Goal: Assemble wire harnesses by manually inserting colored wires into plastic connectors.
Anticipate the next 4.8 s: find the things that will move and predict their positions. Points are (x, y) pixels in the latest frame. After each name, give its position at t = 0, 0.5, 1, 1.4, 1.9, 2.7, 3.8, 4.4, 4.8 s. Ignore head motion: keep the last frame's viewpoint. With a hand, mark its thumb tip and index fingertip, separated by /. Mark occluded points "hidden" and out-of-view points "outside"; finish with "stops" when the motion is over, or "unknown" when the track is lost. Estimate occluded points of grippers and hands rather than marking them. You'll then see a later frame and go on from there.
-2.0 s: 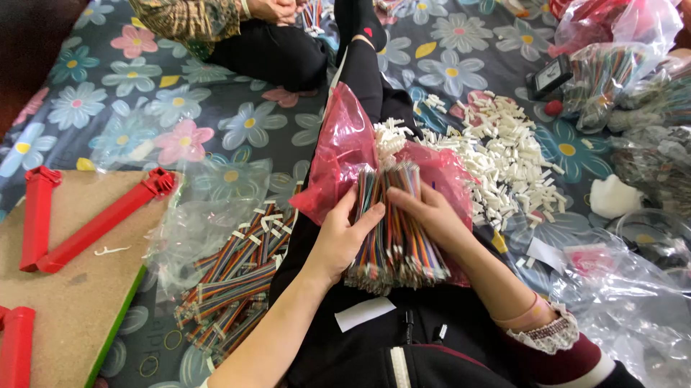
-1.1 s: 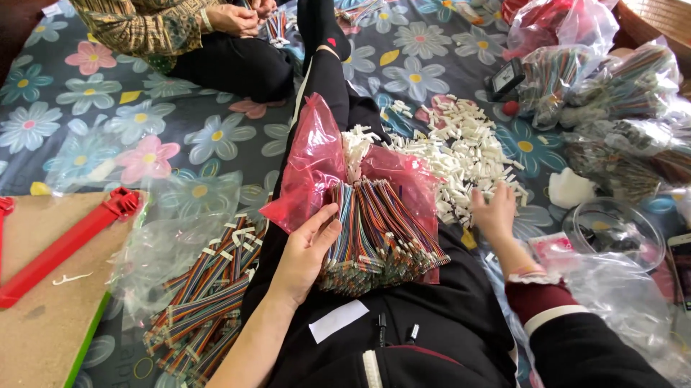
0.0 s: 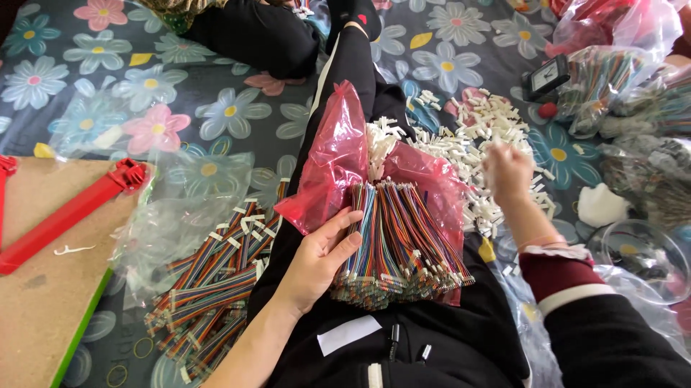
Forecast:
large bundle of colored wires: (397, 244) (391, 257) (414, 295) stops
handful of white connectors: (501, 164) (391, 130) (432, 174) (463, 230) (461, 267) (418, 291) (419, 285) (413, 285) (410, 283)
multicolored wire strip: hidden hidden hidden hidden (337, 248) (387, 221) (368, 215) (344, 217) (343, 221)
left hand: (359, 237)/(360, 211) (357, 241)/(360, 216) (356, 242)/(356, 229) (358, 258)/(364, 245) (327, 261)/(332, 248) (375, 291)/(377, 284) (389, 272)/(398, 261) (367, 241)/(376, 230) (360, 228)/(373, 229)
right hand: (494, 146)/(495, 153) (383, 127)/(379, 108) (453, 151)/(425, 133) (471, 194)/(443, 179) (464, 209)/(421, 214) (388, 255)/(377, 267) (372, 288)/(383, 298) stops

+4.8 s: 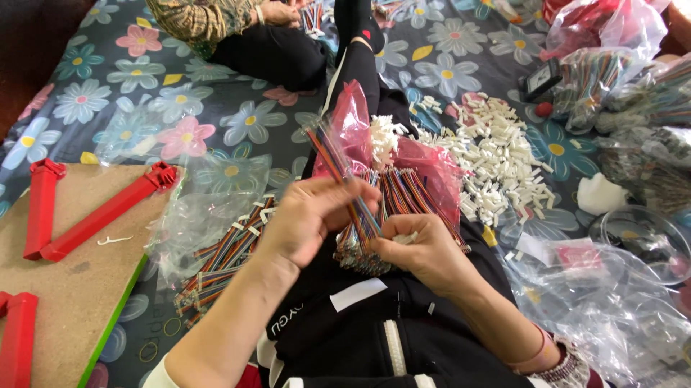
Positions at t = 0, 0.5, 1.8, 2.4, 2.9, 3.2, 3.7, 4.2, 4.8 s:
handful of white connectors: (404, 238) (400, 246) (430, 219) (412, 234) (416, 233) (419, 229) (416, 242) (412, 253) (417, 262)
multicolored wire strip: (345, 183) (340, 196) (354, 272) (355, 273) (330, 274) (327, 272) (319, 278) (318, 274) (320, 265)
left hand: (359, 183)/(369, 186) (321, 149)/(336, 150) (393, 227)/(396, 228) (400, 231)/(391, 239) (386, 216)/(388, 220) (379, 210)/(383, 217) (380, 222)/(384, 225) (378, 247)/(382, 250) (374, 252)/(378, 253)
right hand: (371, 247)/(381, 252) (359, 254)/(383, 268) (384, 200)/(378, 203) (368, 210)/(368, 209) (402, 174)/(375, 191) (408, 207)/(376, 191) (390, 205)/(373, 194) (383, 227)/(367, 213) (379, 240)/(368, 229)

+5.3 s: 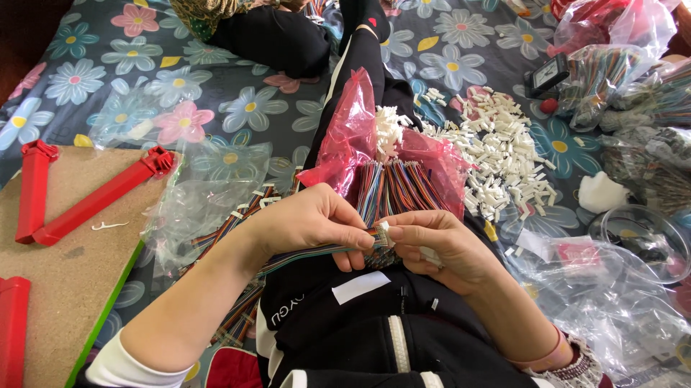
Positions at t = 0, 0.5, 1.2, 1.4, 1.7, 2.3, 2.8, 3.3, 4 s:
handful of white connectors: (429, 255) (425, 258) (416, 230) (417, 228) (417, 231) (420, 231) (428, 249) stops
multicolored wire strip: (318, 251) (316, 249) (366, 228) (369, 224) (368, 228) (371, 222) (329, 215) stops
small white plastic connector: (383, 226) (382, 227) (379, 224) (381, 221) (381, 225) (384, 220) (394, 211) stops
left hand: (372, 247)/(371, 250) (369, 247)/(370, 249) (369, 243)/(369, 250) (371, 238)/(374, 247) (362, 236)/(367, 250) (371, 231)/(366, 251) (372, 220)/(368, 216) (370, 216)/(358, 222) (374, 225)/(365, 226)
right hand: (394, 234)/(381, 227) (389, 236)/(377, 226) (381, 231)/(378, 222) (382, 227)/(380, 221) (381, 233)/(382, 225) (384, 224)/(381, 221) (396, 216)/(392, 214) stops

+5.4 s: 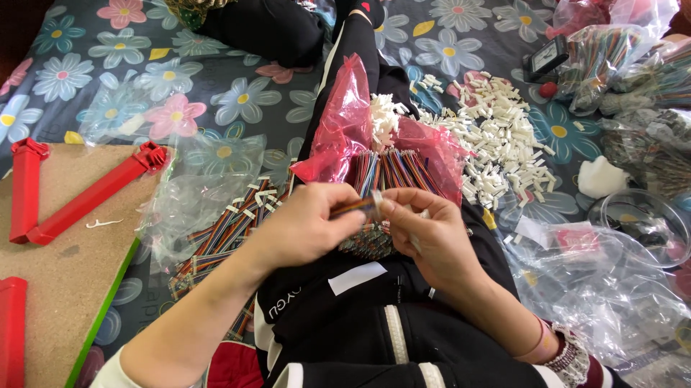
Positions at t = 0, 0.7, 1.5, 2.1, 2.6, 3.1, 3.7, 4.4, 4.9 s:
handful of white connectors: (419, 228) (436, 221) (406, 251) (408, 255) (410, 231) (401, 236) hidden hidden (427, 232)
multicolored wire strip: hidden hidden (359, 208) (356, 165) (375, 159) (347, 173) (329, 193) (342, 259) (342, 264)
left hand: (364, 220)/(365, 220) (351, 212)/(351, 208) (355, 226)/(367, 216) (372, 205)/(373, 219) (379, 214)/(395, 206) (369, 187)/(377, 183) (305, 133)/(324, 129) (383, 217)/(373, 237) (383, 221)/(379, 240)
right hand: (384, 204)/(380, 199) (418, 180)/(399, 165) (383, 216)/(365, 233) (378, 220)/(365, 243) (372, 237)/(378, 250) (366, 246)/(371, 256) (344, 252)/(380, 274) (387, 198)/(380, 190) (392, 201)/(379, 190)

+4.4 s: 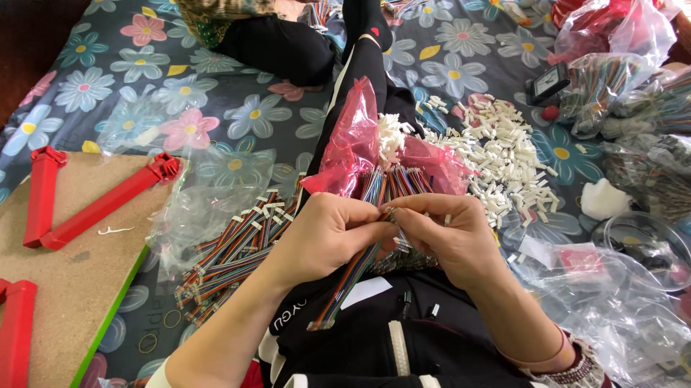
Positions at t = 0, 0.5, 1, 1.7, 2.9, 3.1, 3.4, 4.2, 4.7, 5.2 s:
handful of white connectors: hidden (436, 248) (432, 249) (432, 252) (424, 240) (422, 249) (417, 252) (422, 263) stops
multicolored wire strip: (354, 272) (354, 276) (356, 277) (353, 276) (349, 254) (349, 257) (349, 259) (342, 256) (322, 264) (327, 259)
small white plastic connector: hidden hidden hidden hidden hidden hidden (385, 225) (382, 230) (382, 239) (379, 239)
left hand: (395, 232)/(384, 250) (395, 235)/(391, 253) (397, 237)/(397, 248) (401, 239)/(401, 241) (384, 234)/(388, 241) (386, 239)/(391, 245) (386, 243)/(392, 247) (380, 242)/(385, 248) (366, 257)/(369, 263) (365, 254)/(368, 259)
right hand: (398, 214)/(391, 206) (403, 217)/(390, 206) (394, 209)/(385, 211) (404, 208)/(396, 213) (408, 215)/(389, 204) (396, 216)/(381, 207) (395, 211)/(384, 215) (389, 236)/(379, 223) (387, 241)/(374, 233) (385, 244)/(375, 233)

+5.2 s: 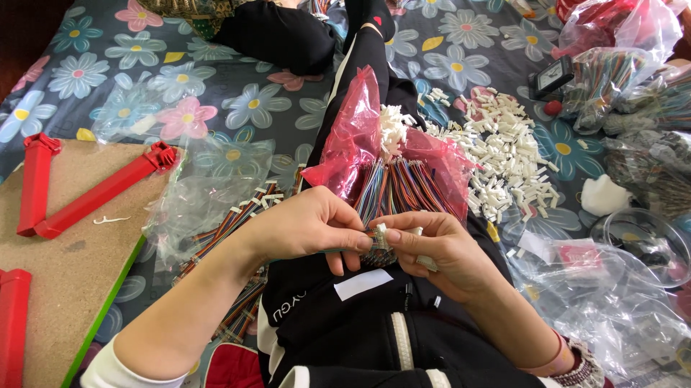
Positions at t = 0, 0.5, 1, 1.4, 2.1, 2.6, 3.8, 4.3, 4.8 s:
handful of white connectors: (425, 260) (425, 257) (431, 253) (435, 253) (437, 254) (436, 251) (433, 230) (435, 252) (435, 253)
multicolored wire strip: (328, 251) (324, 249) (366, 231) (370, 228) (338, 240) (336, 242) (336, 243) (324, 245) (340, 241)
left hand: (368, 247)/(371, 252) (368, 244)/(370, 250) (372, 244)/(374, 250) (373, 240)/(374, 249) (376, 239)/(377, 243) stops
right hand: (388, 236)/(377, 226) (386, 238)/(380, 225) (391, 234)/(384, 224) (394, 232)/(387, 219) (396, 232)/(389, 223) stops

